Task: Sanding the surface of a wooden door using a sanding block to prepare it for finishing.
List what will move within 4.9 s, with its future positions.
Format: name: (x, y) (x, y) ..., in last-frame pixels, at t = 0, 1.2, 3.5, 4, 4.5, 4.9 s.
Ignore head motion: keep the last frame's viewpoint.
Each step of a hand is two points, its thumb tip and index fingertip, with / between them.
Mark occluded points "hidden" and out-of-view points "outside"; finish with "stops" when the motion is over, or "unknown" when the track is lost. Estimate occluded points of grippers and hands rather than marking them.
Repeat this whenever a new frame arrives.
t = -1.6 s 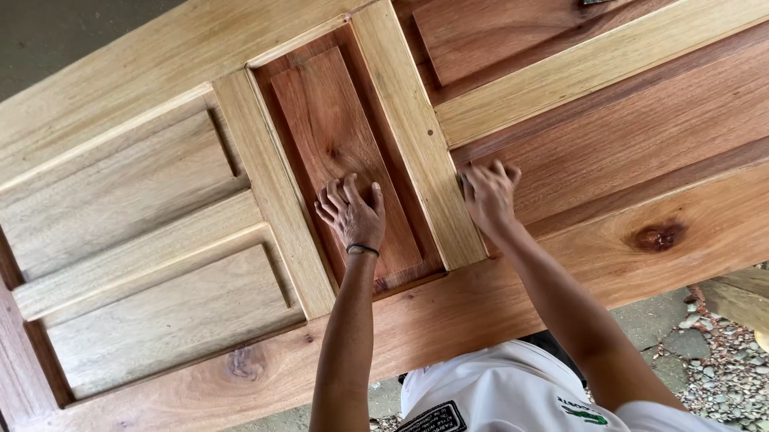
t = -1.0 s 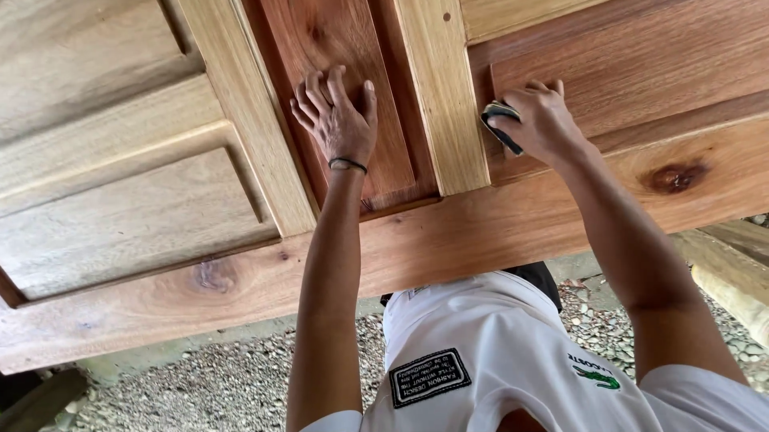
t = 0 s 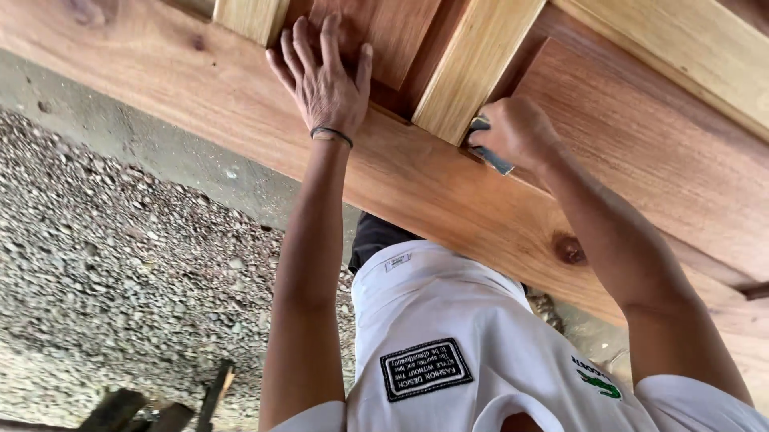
small dark folded sandpaper block: (487, 144) (500, 151) (527, 65) (501, 112) (491, 122) (473, 150)
right hand: (471, 140)/(493, 137) (491, 151)/(502, 148) (544, 59)/(528, 57) (500, 105)/(501, 99) (494, 112)/(494, 114) (479, 134)/(483, 136)

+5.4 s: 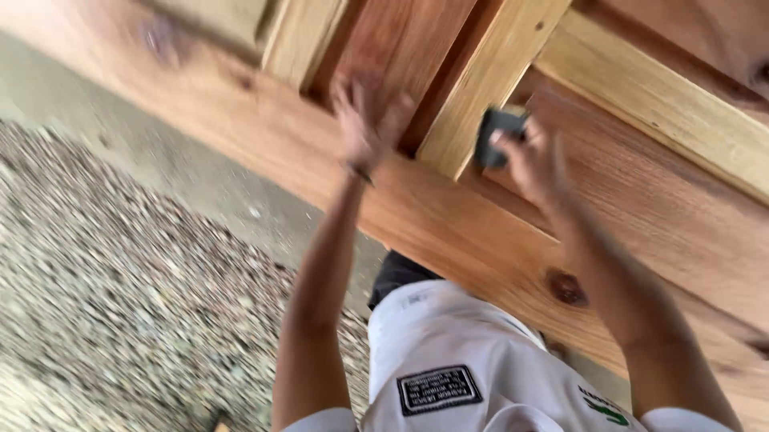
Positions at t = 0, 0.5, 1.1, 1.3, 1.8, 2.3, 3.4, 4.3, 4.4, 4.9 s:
small dark folded sandpaper block: (497, 136) (521, 82) (529, 84) (500, 137) (493, 154) (487, 161) (493, 153) (476, 181) (477, 183) (513, 201)
left hand: (419, 103)/(388, 79) (528, 91)/(523, 83) (527, 93)/(523, 88) (504, 138)/(496, 134) (488, 167)/(481, 161) (482, 162)/(481, 156) (485, 158)/(485, 153) (475, 178)/(470, 174) (476, 184)/(478, 176) (513, 207)/(525, 199)
right hand: (492, 131)/(495, 118) (562, 222)/(580, 218) (612, 268)/(610, 258) (613, 266)/(611, 257) (614, 267)/(610, 258) (612, 266)/(609, 257) (612, 265)/(609, 257) (613, 266)/(609, 258) (611, 267)/(608, 259) (637, 282)/(633, 276)

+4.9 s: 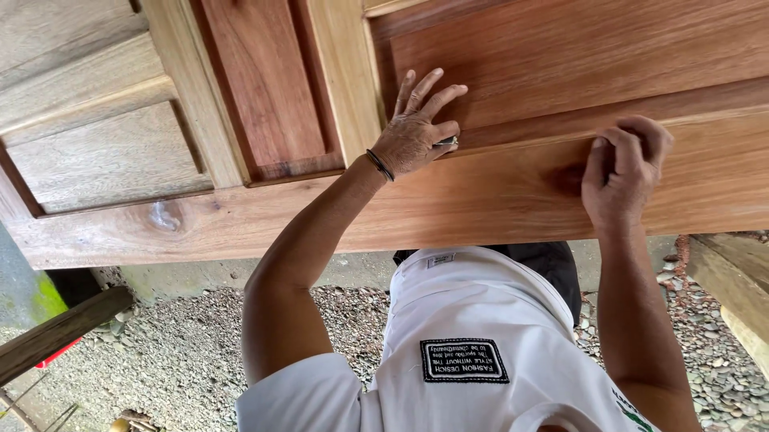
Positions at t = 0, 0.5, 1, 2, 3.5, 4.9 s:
small dark folded sandpaper block: (446, 143) (662, 112) outside outside (547, 134) (405, 162)
left hand: (454, 146)/(453, 134) (674, 84)/(676, 94) outside outside (409, 188)/(372, 194) (411, 189)/(375, 195)
right hand: (613, 136)/(604, 132) outside outside outside (566, 144)/(540, 140) (428, 163)/(405, 161)

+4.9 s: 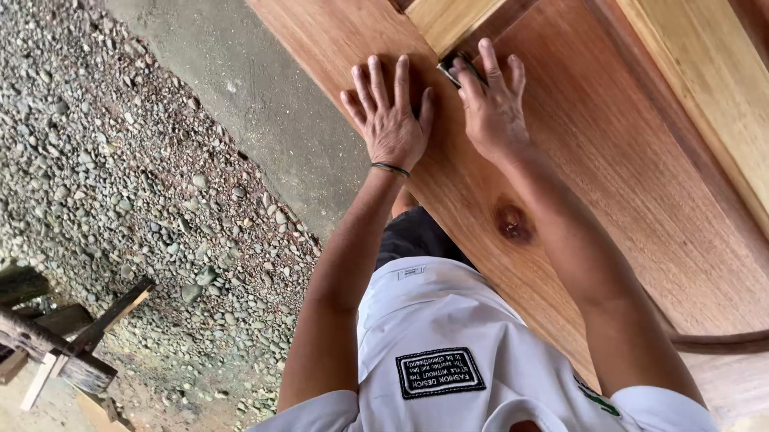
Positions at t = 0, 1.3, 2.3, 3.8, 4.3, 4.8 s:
small dark folded sandpaper block: (458, 68) (567, 201) (578, 217) (592, 236) (625, 255) (592, 222)
left hand: (429, 93)/(401, 58) (433, 88)/(402, 54) (433, 87)/(412, 53) (471, 168)/(458, 136) (557, 199)/(553, 175) (486, 150)/(472, 113)
right hand: (467, 93)/(459, 68) (573, 216)/(568, 197) (583, 233)/(578, 213) (625, 267)/(603, 235) (628, 264)/(631, 255) (581, 221)/(599, 227)

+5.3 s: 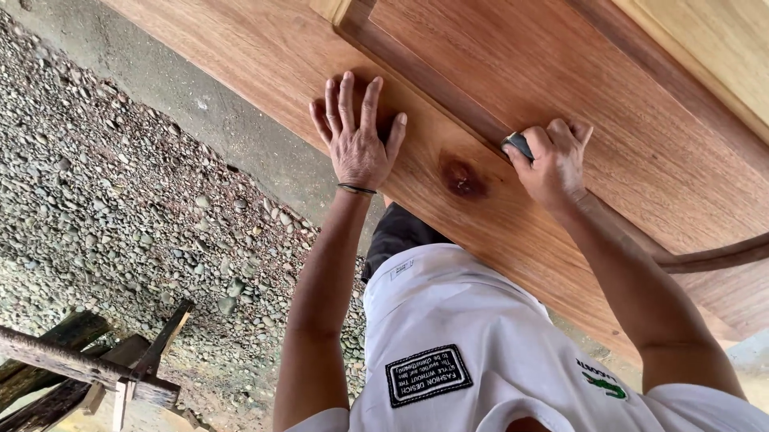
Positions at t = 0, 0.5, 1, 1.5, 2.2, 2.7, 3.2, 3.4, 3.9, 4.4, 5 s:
small dark folded sandpaper block: (518, 146) (374, 35) (617, 224) (609, 246) (335, 40) (499, 171) (579, 216) (606, 230) (359, 57) (343, 25) (505, 170)
left hand: (404, 115)/(379, 80) (404, 119)/(377, 84) (437, 119)/(414, 80) (459, 146)/(454, 115) (339, 84)/(310, 50) (336, 87)/(309, 58) (345, 81)/(314, 49) (343, 84)/(313, 53) (332, 91)/(299, 54) (332, 91)/(298, 51) (329, 88)/(305, 59)
right hand: (507, 145)/(526, 146) (378, 48)/(394, 38) (608, 218)/(623, 228) (595, 240)/(602, 230) (343, 46)/(345, 53) (493, 165)/(494, 158) unknown

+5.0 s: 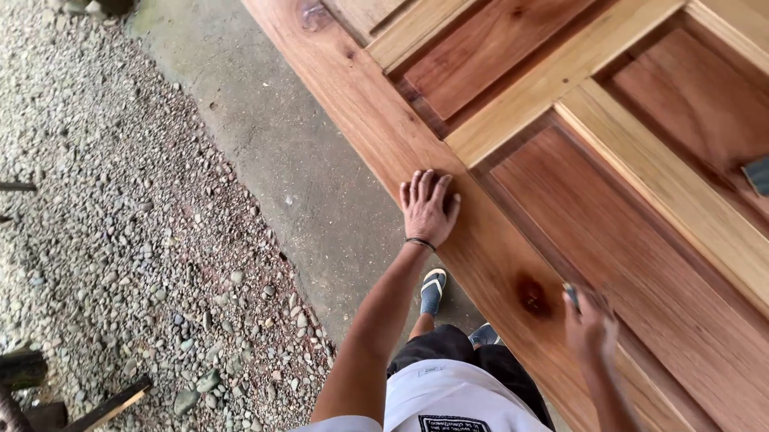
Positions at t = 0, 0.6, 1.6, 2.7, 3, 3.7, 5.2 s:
small dark folded sandpaper block: (572, 296) (634, 366) (554, 251) (478, 173) (501, 196) (646, 362) outside
left hand: (458, 197)/(449, 176) (533, 242)/(537, 225) (485, 210)/(480, 184) (474, 209)/(462, 183) (477, 212)/(467, 186) (495, 213)/(486, 189) (646, 368)/(656, 362)
right hand: (566, 294)/(570, 288) (634, 363)/(633, 363) (548, 253)/(566, 265) (476, 179)/(485, 180) (497, 203)/(507, 205) (643, 365)/(648, 363) outside/(689, 430)

